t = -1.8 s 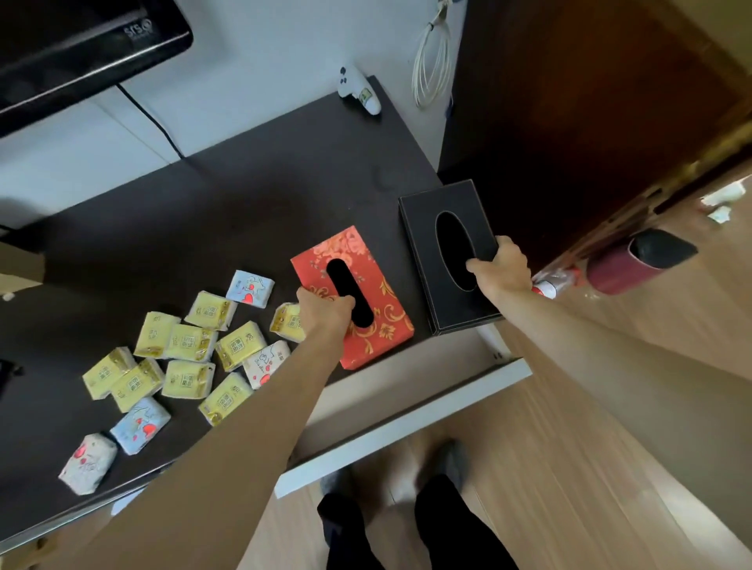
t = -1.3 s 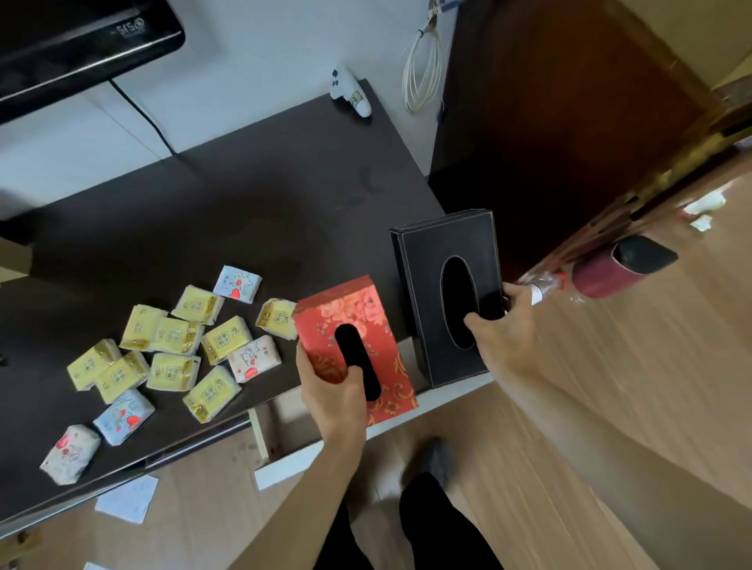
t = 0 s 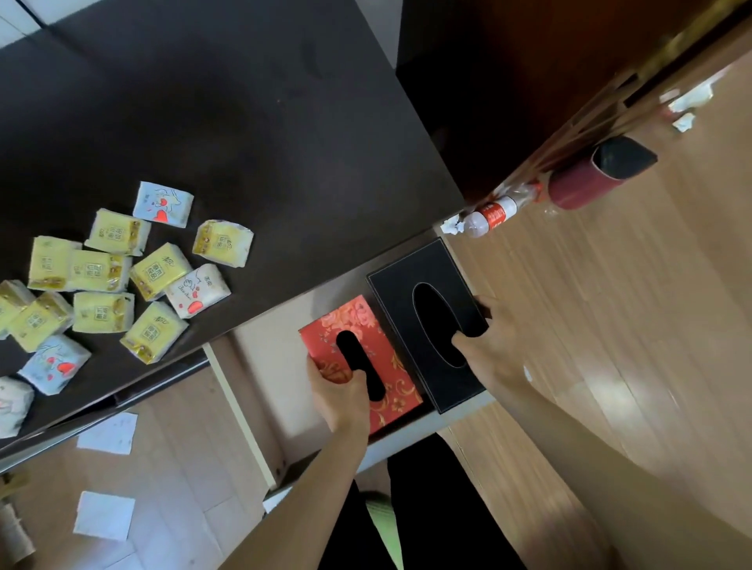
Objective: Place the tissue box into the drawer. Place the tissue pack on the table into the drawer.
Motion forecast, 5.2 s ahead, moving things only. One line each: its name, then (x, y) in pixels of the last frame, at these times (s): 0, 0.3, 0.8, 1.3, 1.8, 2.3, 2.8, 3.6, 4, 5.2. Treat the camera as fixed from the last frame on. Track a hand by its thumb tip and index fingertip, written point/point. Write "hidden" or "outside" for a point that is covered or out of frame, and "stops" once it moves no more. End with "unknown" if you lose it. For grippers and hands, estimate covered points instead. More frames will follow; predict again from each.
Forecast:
red floral tissue box: (362, 364) (372, 366) (381, 369) (387, 373) (378, 383) stops
yellow tissue pack: (103, 313) (103, 313) (103, 313) (103, 313) (103, 313) (103, 313) (107, 311) (236, 394) (281, 363) (278, 361)
yellow tissue pack: (160, 270) (160, 270) (160, 270) (160, 270) (160, 270) (160, 270) (154, 278) (302, 354) (298, 354) (301, 346)
left hand: (357, 376)/(328, 349) (366, 374)/(336, 350) (357, 338)/(357, 308) (368, 338)/(365, 315) (302, 338)/(315, 324) (78, 314)/(65, 301) (119, 316)/(80, 300) (226, 387)/(224, 365) (274, 354)/(275, 336) (284, 380)/(264, 353)
right hand: (454, 335)/(466, 303) (453, 334)/(476, 304) (457, 348)/(478, 307) (456, 350)/(480, 312) (369, 303)/(356, 287) (184, 248)/(177, 231) (145, 282)/(153, 248) (298, 348)/(291, 334) (296, 344)/(285, 343) (303, 359)/(307, 337)

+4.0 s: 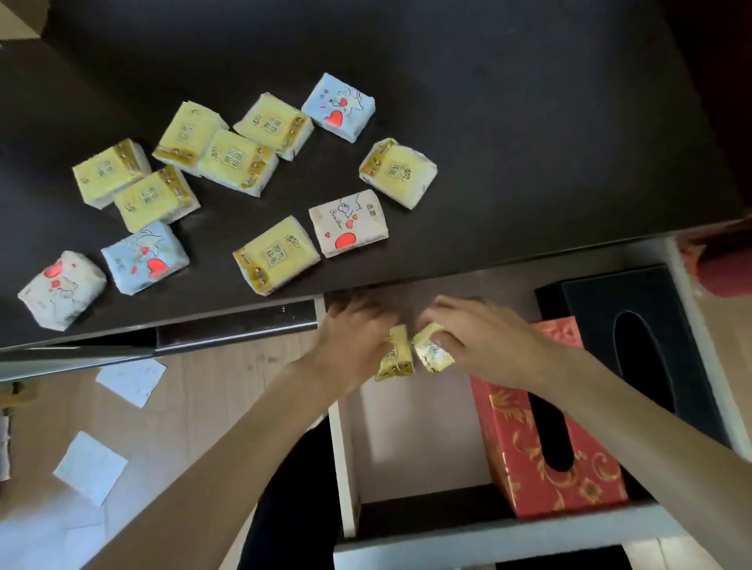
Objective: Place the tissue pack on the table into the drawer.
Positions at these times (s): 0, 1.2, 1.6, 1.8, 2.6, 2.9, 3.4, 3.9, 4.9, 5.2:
yellow tissue pack: (394, 354) (392, 338) (389, 335) (389, 333) (407, 327) stops
yellow tissue pack: (432, 348) (425, 338) (424, 332) (429, 331) (435, 333) (438, 334) stops
yellow tissue pack: (276, 254) (276, 254) (276, 254) (276, 254) (276, 254) (276, 254) (276, 254) (242, 265) (240, 275) (247, 297)
yellow tissue pack: (237, 161) (237, 161) (237, 161) (237, 161) (237, 161) (237, 161) (237, 161) (235, 167) (270, 244) (282, 255)
left hand: (390, 339)/(394, 317) (388, 378)/(372, 335) (388, 374)/(381, 332) (389, 374)/(382, 334) (401, 371)/(392, 327) (406, 372)/(400, 322) (303, 308)/(295, 265) (258, 302)/(231, 266) (253, 302)/(227, 267) (273, 332)/(228, 281)
right hand: (436, 333)/(418, 327) (426, 358)/(434, 331) (427, 355)/(422, 313) (440, 355)/(420, 313) (439, 350)/(419, 318) (441, 353)/(421, 320) (374, 295)/(362, 299) (239, 188)/(237, 161) (290, 271)/(255, 247) (306, 287)/(258, 236)

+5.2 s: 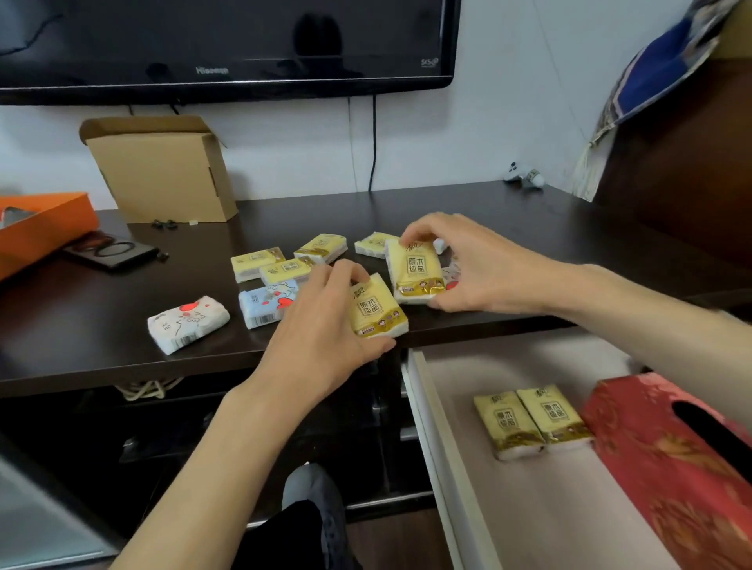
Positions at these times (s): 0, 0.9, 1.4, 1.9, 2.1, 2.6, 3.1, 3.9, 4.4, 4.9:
yellow tissue pack: (376, 309) (571, 506) (564, 509) (563, 504) (556, 496) stops
yellow tissue pack: (415, 270) (618, 497) (611, 494) (612, 491) stops
yellow tissue pack: (321, 248) (321, 248) (321, 248) (321, 248) (321, 248) (321, 248) (338, 246) (338, 221) (433, 281) (627, 557)
yellow tissue pack: (376, 244) (376, 244) (376, 244) (376, 244) (376, 244) (376, 244) (377, 248) (379, 224) (497, 264) (688, 538)
left hand: (398, 344)/(372, 279) (595, 557)/(546, 470) (570, 518)/(528, 427) (569, 509)/(528, 439) (569, 481)/(526, 428) (381, 296)/(380, 293) (342, 264)/(334, 245) (351, 241)/(324, 201) (463, 313)/(418, 248) outside/(592, 502)
right hand: (430, 305)/(403, 247) (627, 517)/(590, 472) (604, 505)/(561, 420) (589, 484)/(558, 422) (572, 446)/(553, 410) (451, 271)/(432, 266) (397, 260)/(388, 254) (372, 252)/(372, 198) (485, 307)/(487, 239) outside/(621, 471)

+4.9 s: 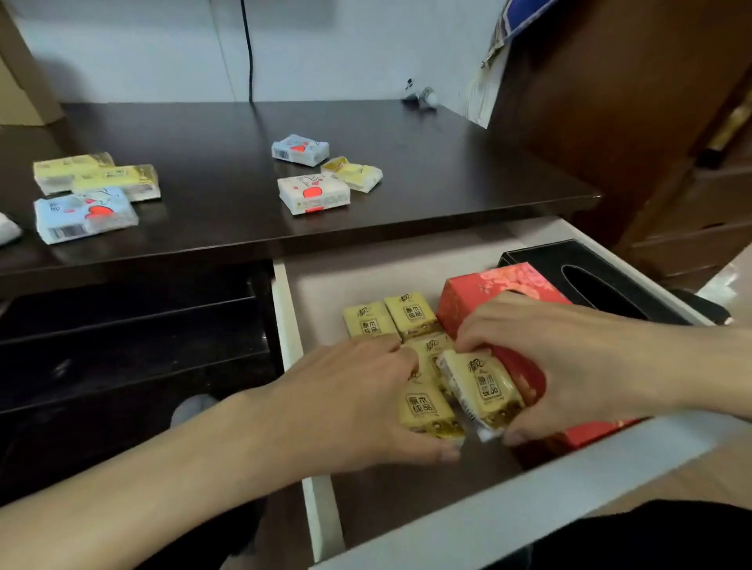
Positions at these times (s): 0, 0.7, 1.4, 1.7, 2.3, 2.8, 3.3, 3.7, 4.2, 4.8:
yellow tissue pack: (429, 413) (435, 447) (430, 466) (432, 458) (424, 448) stops
yellow tissue pack: (482, 390) (488, 428) (482, 443) (483, 442) (481, 435) stops
yellow tissue pack: (116, 182) (116, 182) (116, 182) (116, 182) (116, 182) (116, 182) (116, 182) (116, 182) (157, 185) (157, 175)
yellow tissue pack: (353, 174) (353, 174) (353, 174) (353, 174) (353, 174) (353, 174) (351, 171) (316, 114) (235, 178) (228, 174)
left hand: (467, 452)/(419, 378) (449, 482)/(437, 412) (432, 449)/(420, 385) (434, 448)/(401, 389) (419, 380)/(388, 329) (406, 363)/(377, 334) (288, 237)/(298, 234) (131, 153)/(130, 139) (163, 180)/(176, 170) (157, 191)/(147, 137)
right hand: (489, 427)/(444, 348) (489, 452)/(455, 398) (476, 444)/(448, 365) (468, 455)/(442, 379) (432, 313)/(418, 307) (428, 310)/(406, 304) (369, 188)/(366, 160) (325, 132)/(332, 126) (280, 180)/(256, 188) (226, 195)/(236, 150)

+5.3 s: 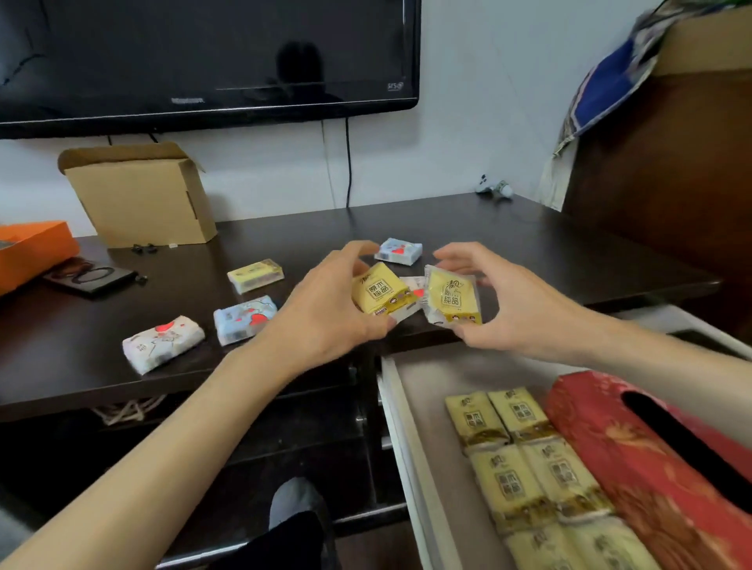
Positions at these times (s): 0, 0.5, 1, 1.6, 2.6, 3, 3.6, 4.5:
yellow tissue pack: (384, 293) (486, 397) (488, 410) (475, 407) stops
yellow tissue pack: (452, 295) (530, 382) (529, 404) stops
blue cartoon tissue pack: (244, 320) (244, 320) (244, 320) (244, 320) (270, 310) (288, 309) (360, 325) (576, 465)
pale pink cartoon tissue pack: (163, 343) (163, 343) (163, 343) (163, 343) (177, 331) (192, 335) (289, 338) (526, 476)
left hand: (399, 321)/(382, 243) (490, 431)/(491, 353) (492, 442)/(493, 366) (415, 341)/(416, 320) (158, 355)/(158, 310) (165, 320)/(161, 291) (301, 368)/(296, 293) (556, 511)/(544, 409)
right hand: (450, 330)/(432, 257) (545, 414)/(499, 342) (543, 437)/(492, 363) (471, 322)/(463, 329) (263, 331)/(266, 291) (255, 333)/(279, 280) (369, 359)/(346, 293) (594, 506)/(572, 449)

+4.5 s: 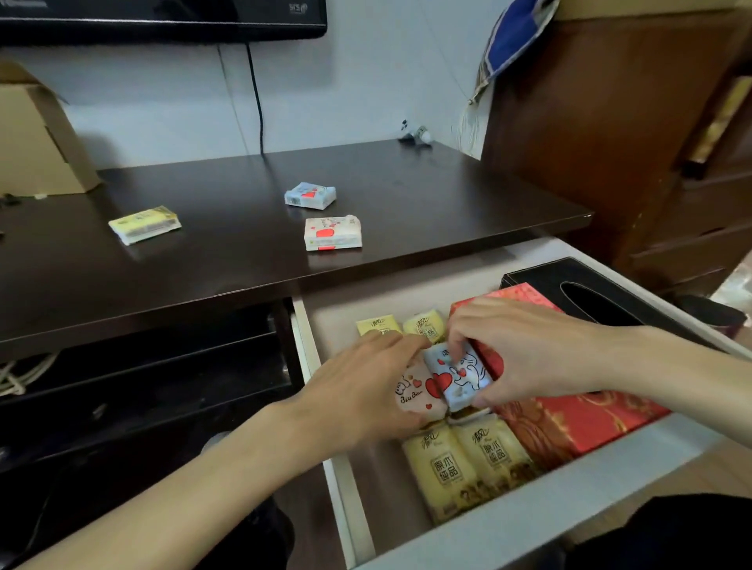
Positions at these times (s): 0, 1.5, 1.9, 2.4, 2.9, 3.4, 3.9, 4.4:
yellow tissue pack: (145, 224) (160, 219) (172, 236) (175, 248) (179, 252) (225, 251) (429, 403) (457, 457)
blue cartoon tissue pack: (310, 195) (300, 195) (263, 215) (243, 237) (241, 249) (286, 225) (495, 377) (500, 433)
left hand: (437, 412)/(432, 330) (156, 229)/(153, 202) (162, 250)/(164, 222) (152, 263)/(172, 246) (184, 268)/(158, 232) (231, 286)/(216, 197) (449, 466)/(445, 346) (473, 504)/(439, 450)
right hand: (469, 404)/(454, 361) (302, 207)/(305, 193) (270, 226)/(259, 208) (233, 255)/(239, 233) (242, 266)/(229, 223) (291, 261)/(274, 192) (518, 415)/(472, 329) (518, 446)/(479, 380)

